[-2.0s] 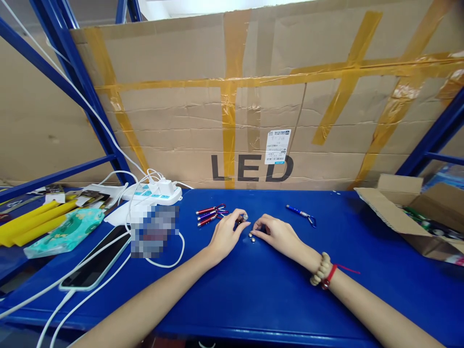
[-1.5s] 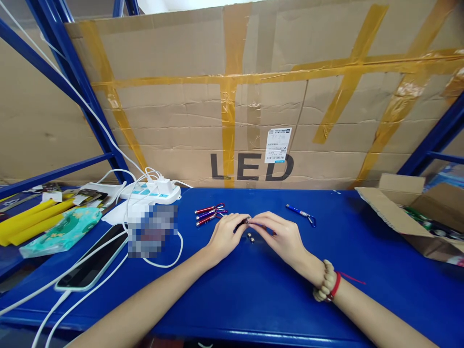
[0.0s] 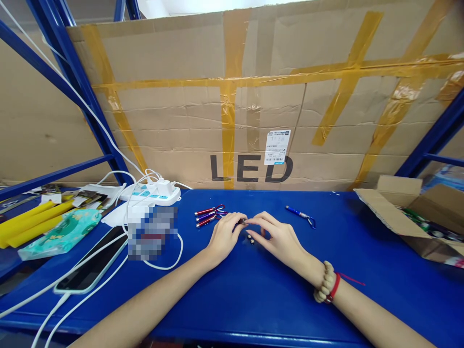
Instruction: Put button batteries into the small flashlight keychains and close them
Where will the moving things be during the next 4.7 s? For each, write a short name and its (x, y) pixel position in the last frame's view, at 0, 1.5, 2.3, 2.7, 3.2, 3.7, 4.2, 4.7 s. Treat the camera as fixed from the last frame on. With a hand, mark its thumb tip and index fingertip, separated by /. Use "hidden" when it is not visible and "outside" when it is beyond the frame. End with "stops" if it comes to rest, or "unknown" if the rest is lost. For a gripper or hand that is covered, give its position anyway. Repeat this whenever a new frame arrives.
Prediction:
silver button battery: (246, 221) (247, 230) (257, 225) (259, 225) (250, 221) (249, 223) hidden hidden
left hand: (243, 222)/(248, 223) (234, 227)/(241, 227) (245, 222)/(245, 225) (247, 224)/(250, 223) (248, 225)/(252, 226) (248, 226)/(252, 227) (243, 220)/(246, 223) (245, 222)/(247, 225)
right hand: (251, 230)/(246, 224) (252, 232)/(247, 232) (260, 227)/(256, 226) (261, 225)/(259, 227) (255, 222)/(251, 221) (254, 226)/(250, 226) (249, 235)/(249, 229) (251, 238)/(249, 237)

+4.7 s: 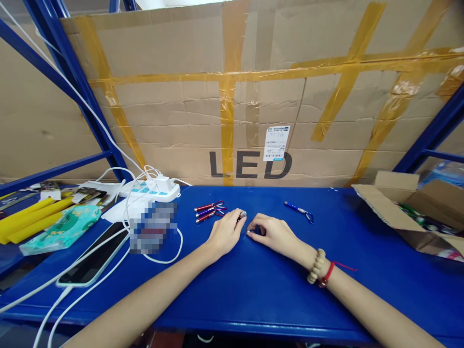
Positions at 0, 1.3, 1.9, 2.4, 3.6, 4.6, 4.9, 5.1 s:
silver button battery: (248, 232) (249, 219) hidden hidden hidden hidden hidden hidden
silver button battery: hidden hidden hidden (254, 229) (249, 216) hidden hidden hidden
right hand: (250, 233)/(248, 231) (251, 222)/(250, 222) (250, 223)/(250, 221) (254, 229)/(256, 228) (253, 218)/(249, 219) (280, 194)/(280, 196) (275, 221)/(275, 216) (275, 220)/(276, 220)

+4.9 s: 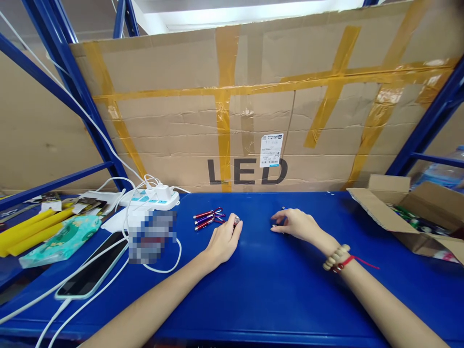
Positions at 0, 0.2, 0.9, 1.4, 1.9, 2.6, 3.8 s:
black flashlight end cap with carabiner: (278, 224) (277, 226) (253, 230) (253, 227) (246, 225) (249, 225) (249, 221)
right hand: (272, 226)/(273, 222) (272, 225)/(273, 226) (245, 239)/(242, 228) (247, 232)/(241, 226) (249, 225)/(239, 221) (250, 230)/(243, 228) (251, 225)/(247, 226)

